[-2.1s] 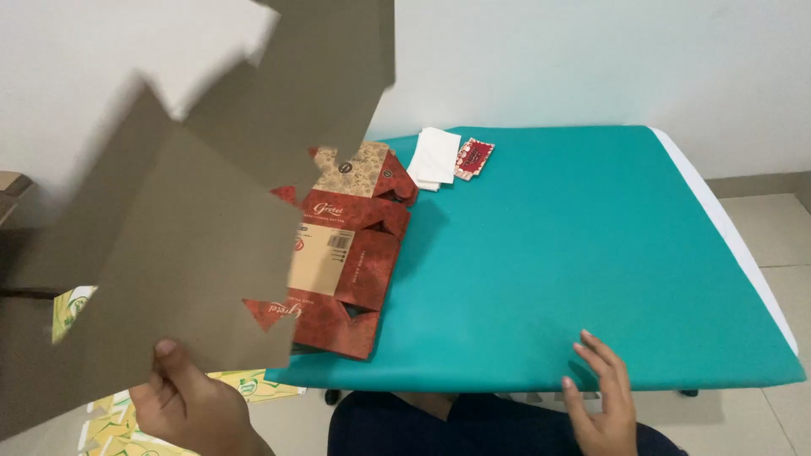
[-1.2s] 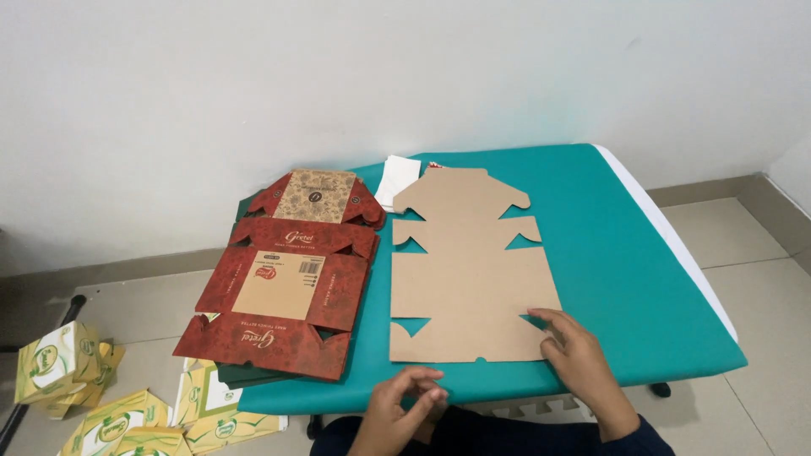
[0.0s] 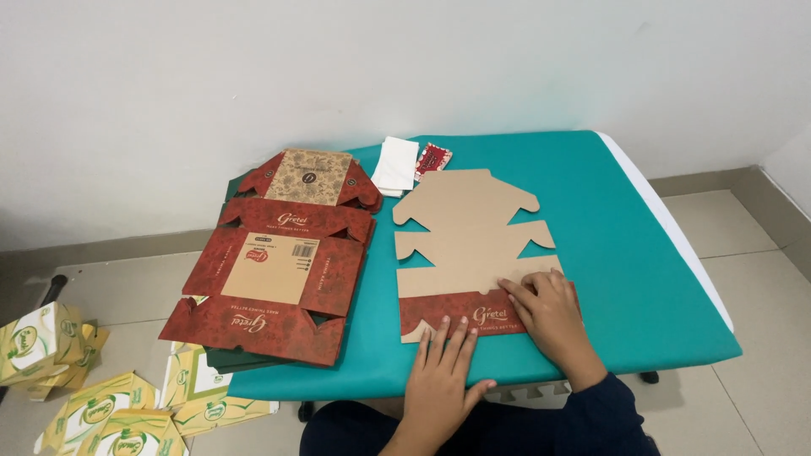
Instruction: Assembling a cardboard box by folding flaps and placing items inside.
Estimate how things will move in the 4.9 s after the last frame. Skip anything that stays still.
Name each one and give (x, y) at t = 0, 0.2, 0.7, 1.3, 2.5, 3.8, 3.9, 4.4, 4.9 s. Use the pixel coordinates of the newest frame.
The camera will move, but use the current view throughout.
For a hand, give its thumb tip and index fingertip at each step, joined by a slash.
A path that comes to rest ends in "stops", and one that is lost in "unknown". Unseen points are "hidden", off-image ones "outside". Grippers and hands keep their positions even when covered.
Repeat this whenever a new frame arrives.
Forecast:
left hand: (499, 382)/(476, 330) (502, 383)/(474, 325) (475, 385)/(449, 330) (478, 406)/(450, 327) (442, 338)/(442, 313) (438, 290)/(406, 260) (437, 290)/(407, 264) (486, 347)/(461, 298) (489, 357)/(463, 302)
right hand: (511, 298)/(500, 278) (488, 318)/(486, 287) (522, 347)/(531, 303) (528, 350)/(538, 309) (529, 327)/(523, 315) (488, 264)/(500, 241) (482, 273)/(492, 246) (450, 342)/(446, 302) (528, 327)/(536, 287)

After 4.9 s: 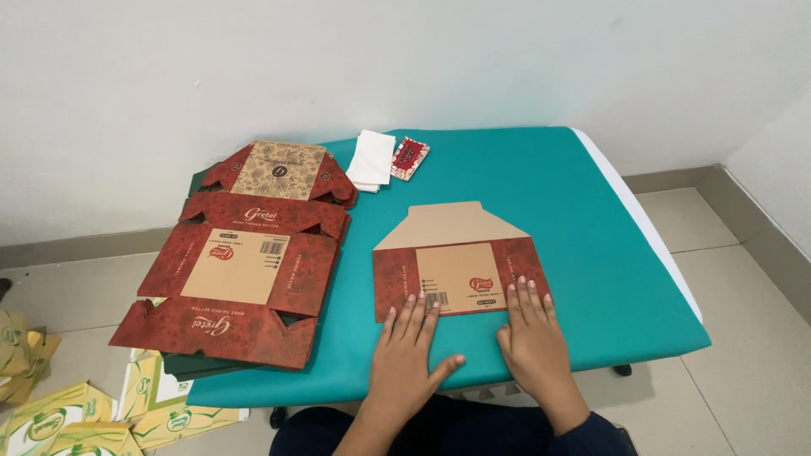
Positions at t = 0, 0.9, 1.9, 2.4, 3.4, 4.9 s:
red and brown cardboard box blank: (457, 263) (459, 267) (466, 284) (473, 259) (461, 267) (463, 264)
left hand: (464, 357)/(438, 302) (417, 354)/(397, 310) (418, 325)/(387, 284) (398, 271)/(386, 260) (489, 406)/(449, 312) (463, 394)/(427, 316)
right hand: (504, 325)/(512, 285) (499, 326)/(508, 286) (486, 267)/(480, 253) (478, 323)/(477, 293) (456, 340)/(452, 306) (454, 340)/(456, 308)

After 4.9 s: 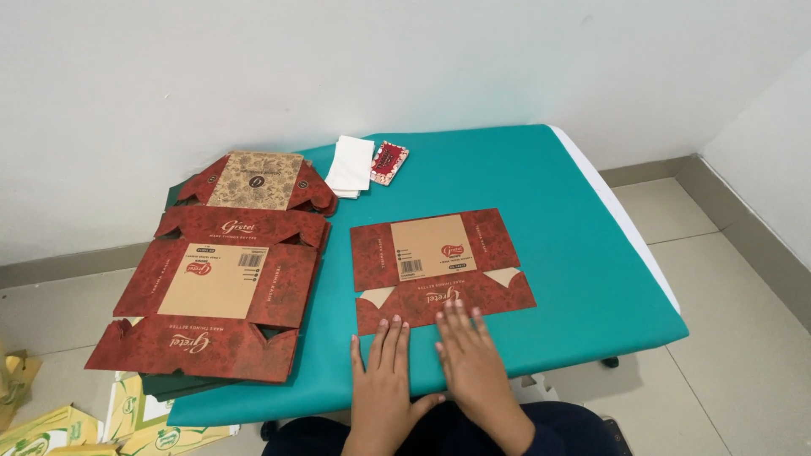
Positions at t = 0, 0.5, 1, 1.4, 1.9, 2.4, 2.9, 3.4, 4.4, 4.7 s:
red and brown cardboard box blank: (441, 269) (436, 270) (453, 258) (550, 166) (474, 272) stops
left hand: (447, 398)/(406, 323) (443, 396)/(403, 325) (443, 395)/(403, 325) (445, 398)/(409, 331) (386, 365)/(408, 322) (380, 333)/(385, 318) (393, 337)/(387, 321) (410, 349)/(392, 317) (439, 378)/(399, 319) (455, 385)/(398, 317)
right hand: (435, 345)/(436, 312) (515, 257)/(528, 246) (521, 230)/(512, 222) (585, 249)/(582, 245) (473, 352)/(453, 329) (471, 351)/(453, 332) (425, 350)/(403, 328) (409, 346)/(398, 315) (452, 364)/(441, 336) (450, 316)/(450, 315)

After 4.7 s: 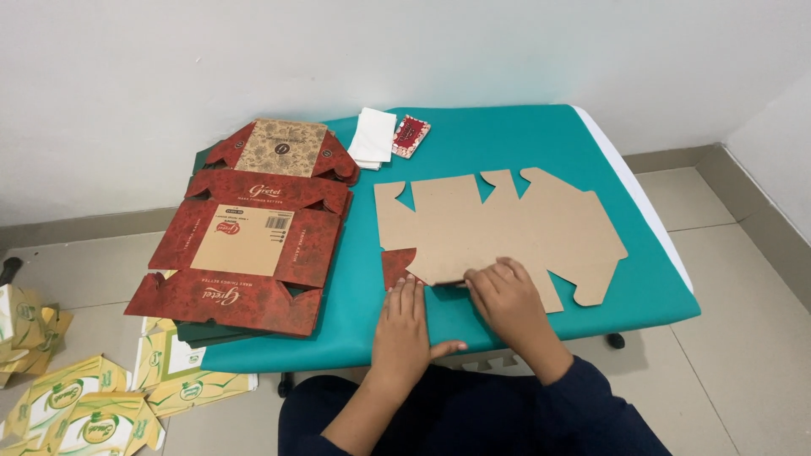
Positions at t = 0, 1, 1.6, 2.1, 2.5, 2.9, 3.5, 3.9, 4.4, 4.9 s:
left hand: (469, 348)/(417, 281) (467, 346)/(426, 284) (466, 346)/(429, 282) (460, 339)/(423, 283) (495, 316)/(483, 276) (513, 302)/(500, 277) (513, 299)/(498, 276) (511, 279)/(500, 272) (549, 287)/(537, 296) (529, 269)/(518, 274)
right hand: (468, 280)/(469, 280) (466, 297)/(461, 272) (471, 301)/(473, 275) (508, 306)/(513, 275) (508, 329)/(512, 290) (526, 301)/(516, 288) (512, 296)/(506, 270) (516, 310)/(506, 286) (556, 335)/(547, 301) (587, 324)/(572, 274)

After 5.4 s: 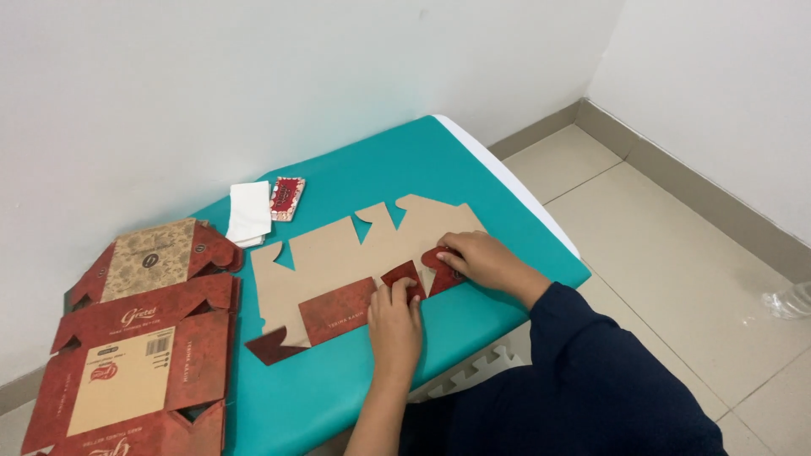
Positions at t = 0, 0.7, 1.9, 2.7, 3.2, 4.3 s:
red and brown cardboard box blank: (370, 269) (363, 273) (368, 275) (371, 283) (397, 273) (359, 263)
left hand: (416, 298)/(412, 284) (456, 303)/(411, 262) (478, 345)/(430, 283) (451, 363)/(416, 315) (429, 342)/(411, 309) (402, 405)/(355, 363)
right hand: (439, 258)/(440, 253) (436, 260)/(435, 247) (444, 312)/(433, 278) (475, 281)/(458, 264) (529, 334)/(509, 313) (376, 390)/(361, 353)

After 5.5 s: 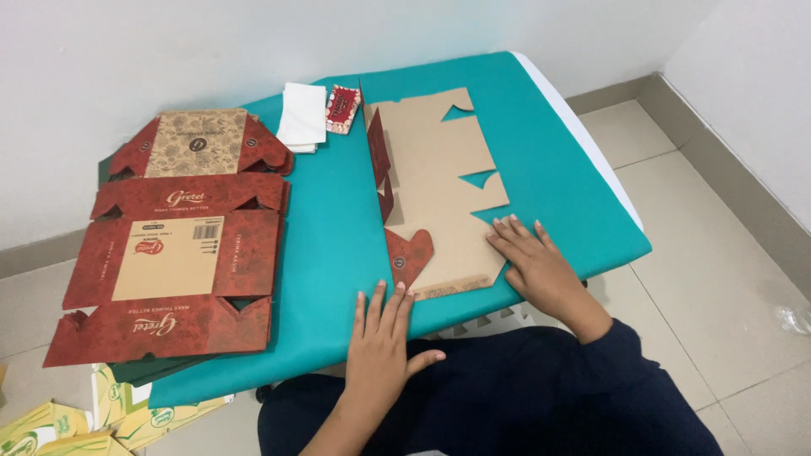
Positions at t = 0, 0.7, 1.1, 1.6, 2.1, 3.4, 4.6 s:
red and brown cardboard box blank: (437, 196) (451, 199) (484, 220) (457, 209) (456, 204) (461, 202) (466, 201)
left hand: (448, 357)/(409, 293) (425, 338)/(380, 284) (374, 261)/(343, 235) (349, 273)/(346, 244) (360, 279)/(343, 254) (392, 267)/(389, 284) (424, 273)/(399, 236)
right hand: (509, 266)/(487, 234) (503, 293)/(490, 262) (435, 312)/(421, 296) (398, 308)/(373, 268) (376, 228)/(373, 208) (392, 260)/(385, 261) (446, 284)/(439, 258)

